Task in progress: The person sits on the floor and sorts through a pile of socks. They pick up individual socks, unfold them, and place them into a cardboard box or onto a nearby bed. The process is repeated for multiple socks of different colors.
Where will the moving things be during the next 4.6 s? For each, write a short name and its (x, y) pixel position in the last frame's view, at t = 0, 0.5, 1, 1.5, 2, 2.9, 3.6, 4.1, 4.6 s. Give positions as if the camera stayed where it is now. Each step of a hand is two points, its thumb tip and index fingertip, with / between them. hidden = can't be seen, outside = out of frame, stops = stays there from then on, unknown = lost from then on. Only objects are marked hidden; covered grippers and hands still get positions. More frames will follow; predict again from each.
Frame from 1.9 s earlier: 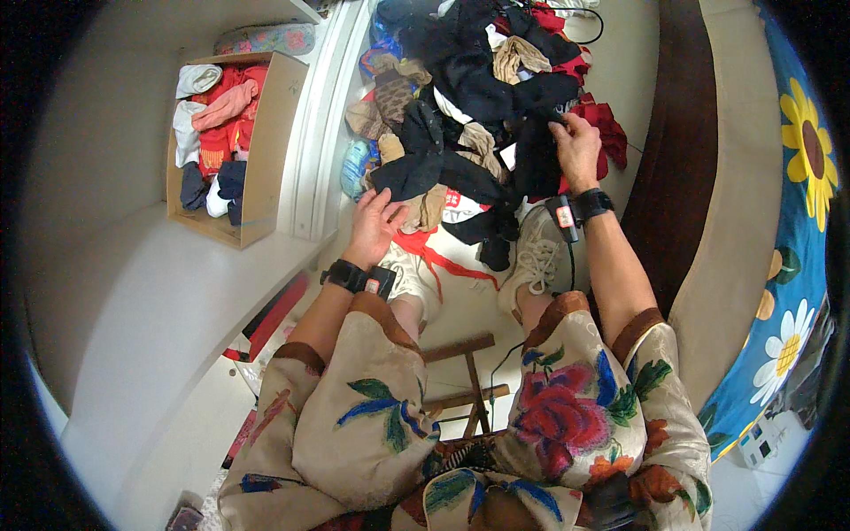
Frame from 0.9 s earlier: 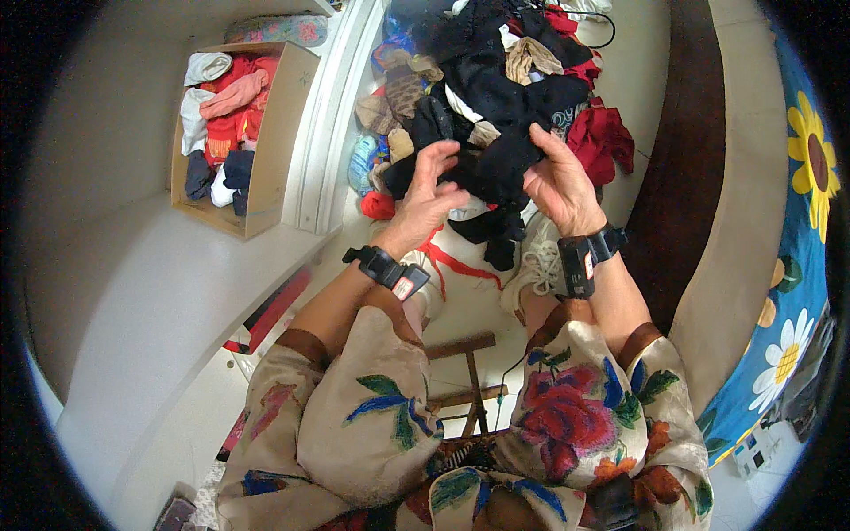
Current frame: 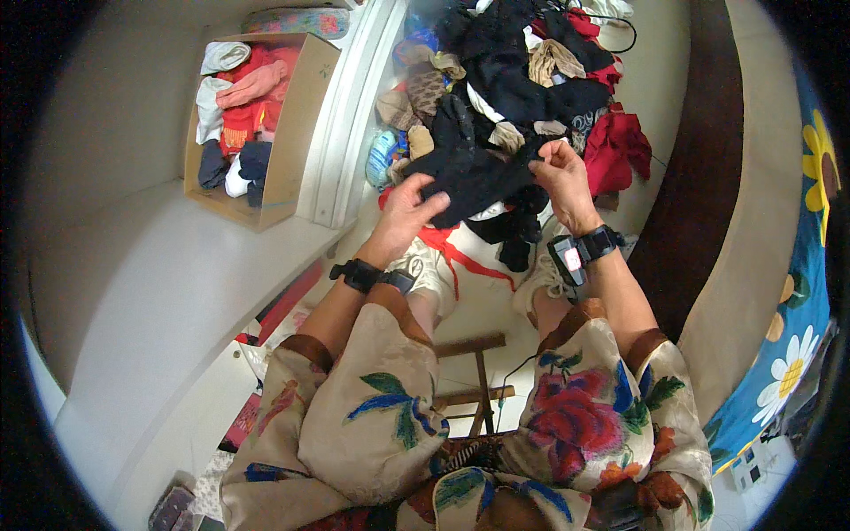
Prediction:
black sock: (478, 182) (484, 205) (472, 176) (478, 166) (642, 159) (532, 186) (532, 195) (538, 173) (552, 512)
black sock: (500, 179) (500, 179) (500, 179) (500, 179) (500, 179) (469, 151) (467, 152) (498, 157) (614, 320)
left hand: (447, 193)/(449, 180) (441, 235)/(440, 227) (430, 191)/(439, 190) (401, 168)/(407, 160) (500, 247)/(513, 247) (444, 143)/(447, 114) (388, 122)/(390, 110) (488, 138)/(464, 112) (286, 402)/(365, 478)
right hand: (532, 163)/(535, 146) (531, 163)/(525, 157) (549, 168)/(544, 154) (552, 152)/(548, 151) (667, 143)/(658, 146) (512, 194)/(504, 133) (551, 144)/(539, 154) (521, 146)/(517, 142) (687, 523)/(713, 505)

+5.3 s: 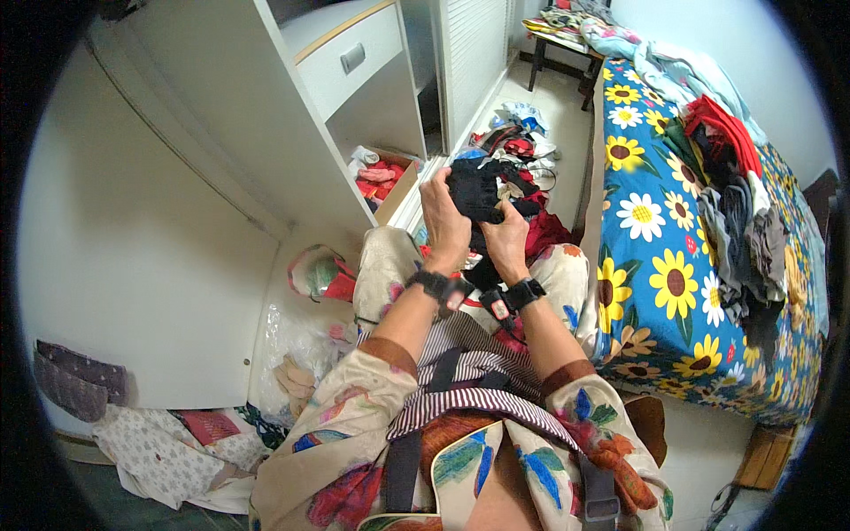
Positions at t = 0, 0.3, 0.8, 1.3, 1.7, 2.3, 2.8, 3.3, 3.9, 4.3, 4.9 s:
black sock: (484, 226) (481, 247) (475, 282) (487, 279) (459, 285) (481, 262) (489, 254) (516, 233) (522, 227) (519, 236) (523, 235)
black sock: (474, 190) (480, 223) (463, 233) (471, 230) (458, 231) (462, 220) (468, 201) (488, 183) (485, 185) (497, 200) (447, 215)
left hand: (454, 203)/(446, 172) (470, 239)/(453, 213) (448, 231)/(448, 195) (462, 232)/(426, 179) (432, 227)/(407, 189) (426, 220)/(419, 194) (432, 228)/(406, 179) (440, 208)/(415, 158) (423, 206)/(412, 207) (444, 208)/(434, 179) (424, 197)/(436, 193)
right hand: (484, 222)/(487, 210) (497, 222)/(504, 201) (477, 223)/(481, 217) (492, 218)/(485, 216) (493, 217)/(491, 219) (510, 200)/(510, 201) (530, 187)/(527, 187) (551, 159)/(547, 163) (549, 155)/(547, 154) (501, 181)/(500, 183) (530, 202)/(523, 187)

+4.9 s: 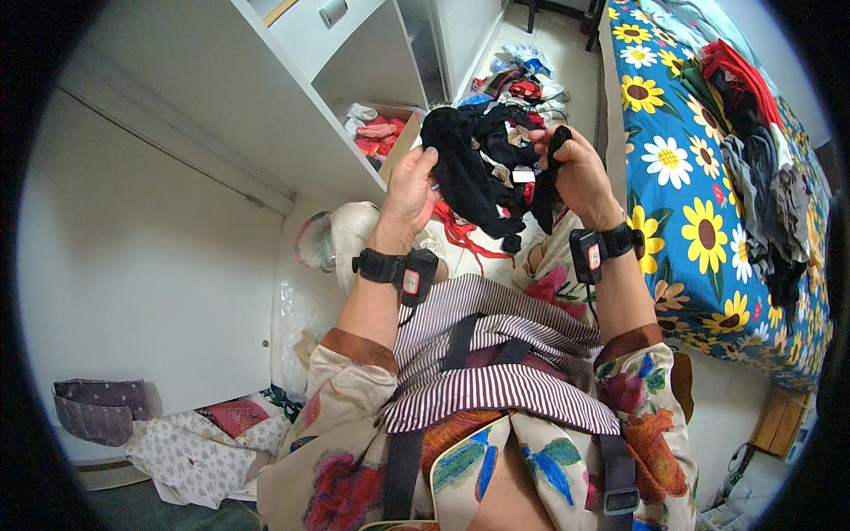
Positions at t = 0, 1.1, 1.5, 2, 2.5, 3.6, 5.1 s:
black sock: (549, 183) (507, 209) (507, 203) (510, 225) (510, 219) (561, 150) (514, 191)
black sock: (460, 166) (474, 201) (468, 201) (464, 196) (484, 198) (574, 124) (517, 175)
black sock with cuff logo: hidden hidden hidden hidden hidden (468, 183) (501, 140)
left hand: (432, 148)/(446, 143) (452, 169)/(482, 166) (448, 166)/(478, 162) (438, 161)/(464, 157) (481, 169)/(487, 159) (456, 182)/(455, 176) (479, 174)/(499, 156)
right hand: (553, 147)/(544, 130) (516, 152)/(511, 151) (522, 146)/(509, 151) (517, 162)/(482, 178) (493, 178)/(490, 164) (582, 111)/(586, 104) (522, 136)/(513, 127)

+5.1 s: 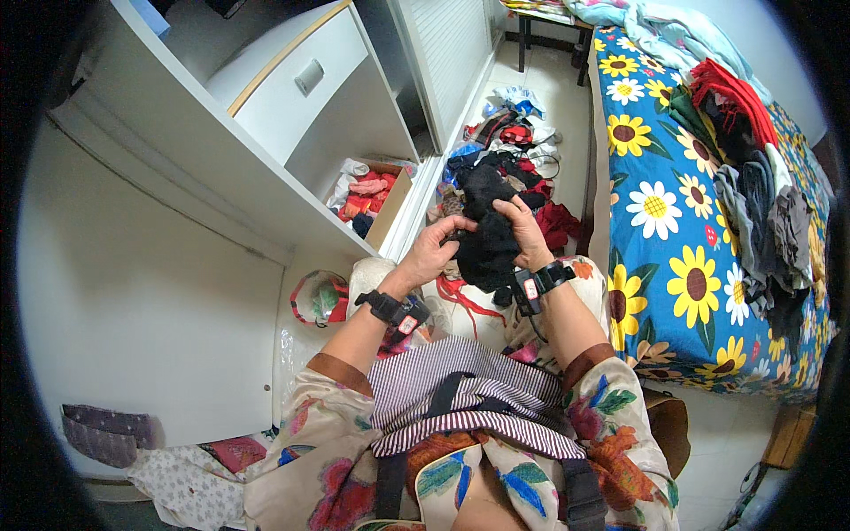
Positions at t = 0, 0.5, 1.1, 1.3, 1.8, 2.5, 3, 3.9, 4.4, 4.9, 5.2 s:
black sock: (489, 259) (457, 249) (482, 257) (478, 255) (482, 264) (472, 263) (469, 264) (462, 287) (467, 290) (472, 293) (480, 278)
black sock with cuff logo: (483, 199) (460, 203) (473, 224) (470, 213) (464, 199) (445, 205) (446, 214) (446, 242) (447, 243) (459, 242) (453, 226)
left hand: (452, 245)/(471, 225) (439, 195)/(446, 188) (450, 224)/(463, 212) (437, 228)/(436, 209) (465, 205)/(452, 192) (452, 217)/(445, 206) (430, 203)/(444, 195) (429, 245)/(411, 215) (423, 240)/(403, 225) (443, 242)/(427, 202) (437, 232)/(402, 190)
right hand: (496, 202)/(487, 191) (459, 229)/(472, 227) (490, 189)/(478, 195) (503, 185)/(483, 186) (479, 212)/(468, 202) (458, 225)/(455, 208) (464, 217)/(471, 216) (459, 246)/(468, 234) (449, 251)/(449, 229) (460, 236)/(464, 231) (481, 202)/(467, 217)

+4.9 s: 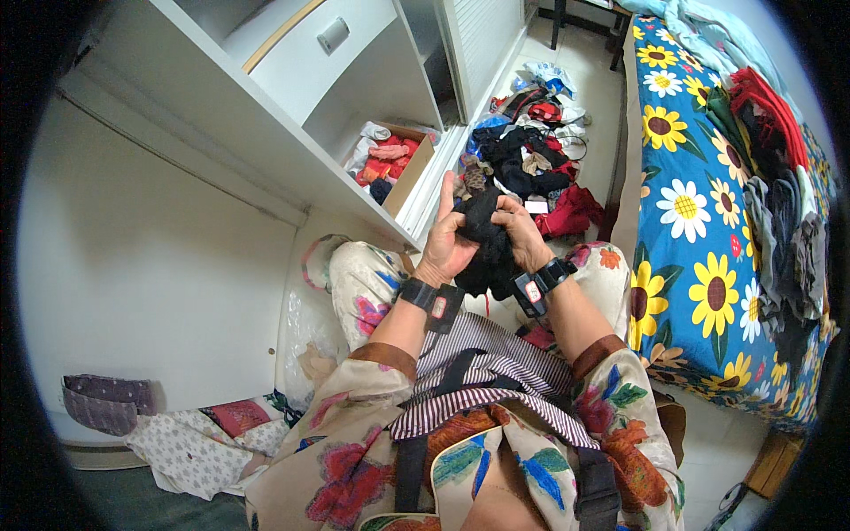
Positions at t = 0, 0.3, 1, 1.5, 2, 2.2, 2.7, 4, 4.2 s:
black sock: (491, 272) (502, 258) (514, 233) (520, 225) (522, 223) (522, 217) (517, 236) (518, 245) (522, 238)
black sock: hidden hidden (526, 219) (533, 211) (533, 210) (535, 206) hidden (461, 178) (467, 167)
black sock with cuff logo: (481, 216) (477, 200) (460, 172) (477, 171) (477, 173) (476, 172) (511, 204) hidden hidden
left hand: (468, 217)/(453, 173) (463, 206)/(427, 158) (386, 180)/(385, 156) (414, 199)/(392, 148) (403, 186)/(393, 181) (409, 202)/(393, 192) (467, 236)/(443, 192) (409, 152)/(428, 137) (419, 145)/(420, 136)
right hand: (484, 212)/(489, 206) (510, 178)/(493, 193) (539, 168)/(532, 156) (554, 161)/(546, 154) (555, 159)/(546, 153) (557, 157)/(548, 149) (515, 179)/(507, 179) (503, 201)/(503, 203) (519, 185)/(508, 176)

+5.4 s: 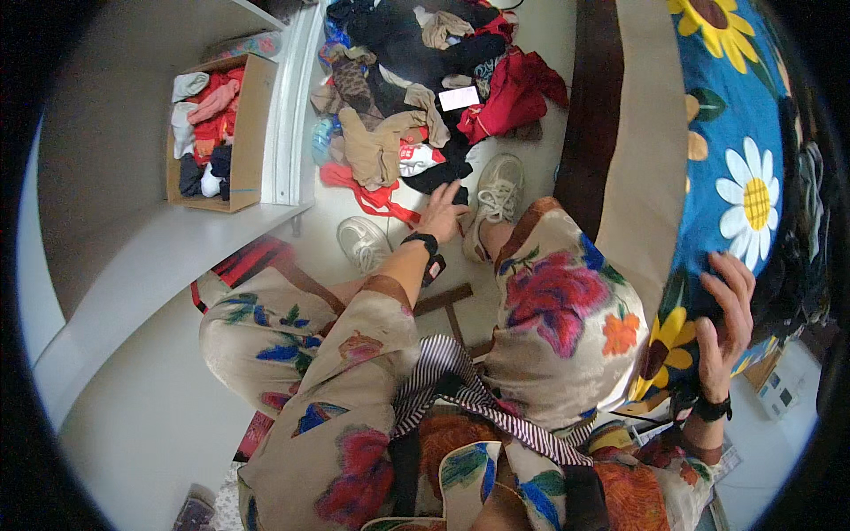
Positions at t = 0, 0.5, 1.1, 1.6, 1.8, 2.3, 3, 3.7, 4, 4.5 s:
black ankle sock with gray lettering: (460, 196) (419, 188) (391, 513) (338, 502) (355, 461) (333, 380) (314, 380) (379, 404) (362, 401) (367, 427)
left hand: (453, 220)/(465, 209) (424, 185)/(414, 171) (427, 407)/(305, 492) (317, 391)/(288, 401) (283, 389)/(302, 382) (265, 328)/(316, 294) (246, 357)/(223, 318) (294, 363)/(278, 355) (270, 368)/(259, 349) (329, 394)/(312, 390)
right hand: (698, 321)/(705, 283) (713, 312)/(710, 297) (440, 438)/(444, 428) (382, 469)/(354, 459) (422, 392)/(386, 363) (408, 290)/(376, 277) (426, 280)/(424, 245) (540, 272)/(544, 261) (544, 264)/(552, 249) (528, 300)/(521, 260)

